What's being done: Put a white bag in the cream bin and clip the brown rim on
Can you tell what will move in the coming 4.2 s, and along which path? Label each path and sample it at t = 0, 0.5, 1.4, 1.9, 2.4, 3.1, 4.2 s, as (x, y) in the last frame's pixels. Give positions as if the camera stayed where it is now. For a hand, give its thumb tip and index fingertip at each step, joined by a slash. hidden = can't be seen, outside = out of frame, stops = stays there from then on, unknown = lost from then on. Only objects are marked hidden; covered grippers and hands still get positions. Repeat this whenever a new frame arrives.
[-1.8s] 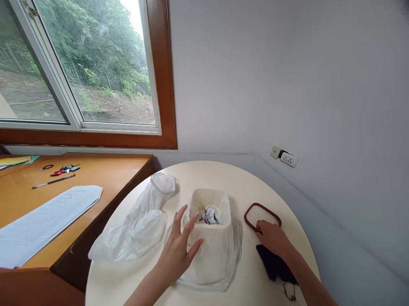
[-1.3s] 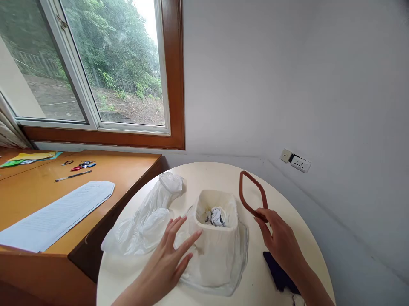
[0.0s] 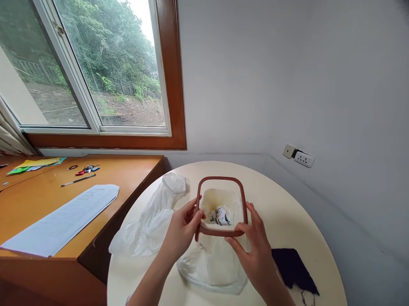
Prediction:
brown plastic rim: (221, 206) (221, 206) (222, 207) (223, 205) (223, 206) (223, 207) (206, 171)
small cream bin: (219, 229) (219, 229) (219, 229) (219, 229) (219, 229) (221, 228) (207, 187)
white bag with crumpled paper: (214, 248) (214, 248) (214, 248) (214, 248) (214, 248) (215, 245) (205, 197)
left hand: (205, 209)/(203, 194) (205, 205)/(208, 202) (206, 204)/(212, 193) (204, 203)/(212, 190) (205, 205)/(208, 191) (205, 207)/(207, 191) (204, 182)/(198, 181)
right hand: (232, 234)/(235, 231) (229, 231)/(234, 230) (231, 228)/(234, 222) (235, 224)/(236, 209) (240, 221)/(235, 206) (240, 223)/(234, 207) (243, 235)/(245, 215)

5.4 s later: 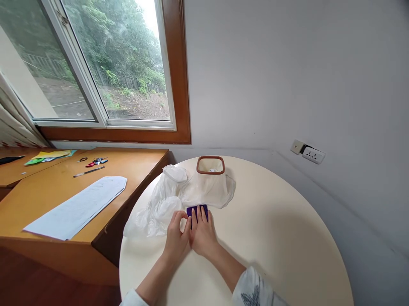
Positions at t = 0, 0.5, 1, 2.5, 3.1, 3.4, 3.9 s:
brown plastic rim: (210, 165) (210, 165) (210, 165) (210, 165) (219, 170) (225, 187) (229, 200)
small cream bin: (210, 178) (210, 178) (210, 178) (210, 178) (217, 183) (224, 202) (228, 218)
white bag with crumpled paper: (208, 187) (208, 187) (208, 187) (208, 187) (213, 191) (222, 207) (223, 229)
left hand: (188, 219)/(189, 222) (206, 264)/(211, 234) unknown
right hand: (188, 226)/(192, 210) (237, 257)/(230, 230) (241, 282)/(231, 250) (219, 176)/(216, 168) (223, 180)/(221, 181) (239, 199)/(234, 203) (246, 218)/(240, 216)

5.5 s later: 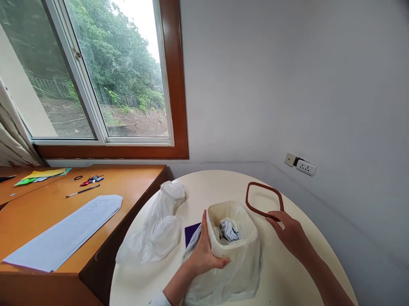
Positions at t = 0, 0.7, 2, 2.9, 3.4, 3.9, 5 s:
brown plastic rim: (265, 201) (280, 233) (291, 245) stops
small cream bin: (231, 245) (231, 243) (233, 243) (233, 243) (233, 243) (233, 243) (237, 229)
white bag with crumpled paper: (227, 258) (227, 256) (229, 241) (234, 226) (227, 215) (228, 197) (268, 147)
left hand: (228, 262)/(204, 212) (224, 260)/(205, 210) (196, 213)/(194, 220) (173, 210)/(180, 203) (171, 186)/(173, 186) (184, 161)/(188, 161) (249, 254)/(224, 209)
right hand: (269, 219)/(266, 216) (288, 248)/(283, 248) (266, 209)/(260, 211) (292, 198)/(290, 203) (293, 208)/(297, 212) (276, 168)/(269, 170) (303, 109)/(302, 109)

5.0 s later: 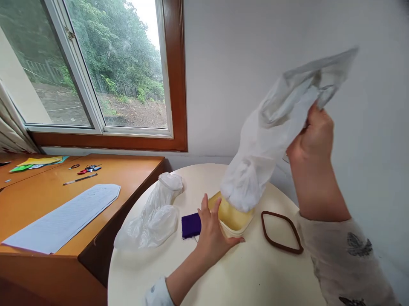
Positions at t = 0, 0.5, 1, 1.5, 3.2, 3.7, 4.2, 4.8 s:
small cream bin: (233, 218) (221, 191) stops
white bag with crumpled paper: (268, 136) (250, 174) (227, 220) (223, 245) (234, 258) (226, 265) (229, 261) (225, 260)
left hand: (243, 241)/(220, 199) (220, 201)/(214, 180) unknown

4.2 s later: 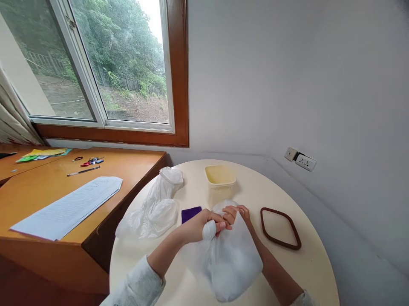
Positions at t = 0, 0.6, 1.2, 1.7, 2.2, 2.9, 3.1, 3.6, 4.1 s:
white bag with crumpled paper: (227, 253) (223, 252) (225, 262) (221, 256) (224, 232) (226, 237) (218, 237) (217, 230) (212, 245)
left hand: (229, 225)/(230, 236) (226, 227)/(210, 230) (238, 252)/(232, 248) (232, 207)/(230, 210) (221, 213)/(227, 215) (205, 187)/(223, 186) (208, 188)/(230, 205) (221, 213)/(223, 220) (226, 223)/(220, 232)

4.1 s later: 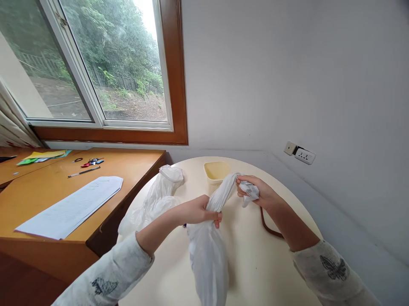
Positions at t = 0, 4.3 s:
white bag with crumpled paper: (211, 238) (220, 226)
left hand: (224, 217)/(219, 226) (212, 209)/(212, 213)
right hand: (238, 176)/(243, 185) (212, 211)/(214, 216)

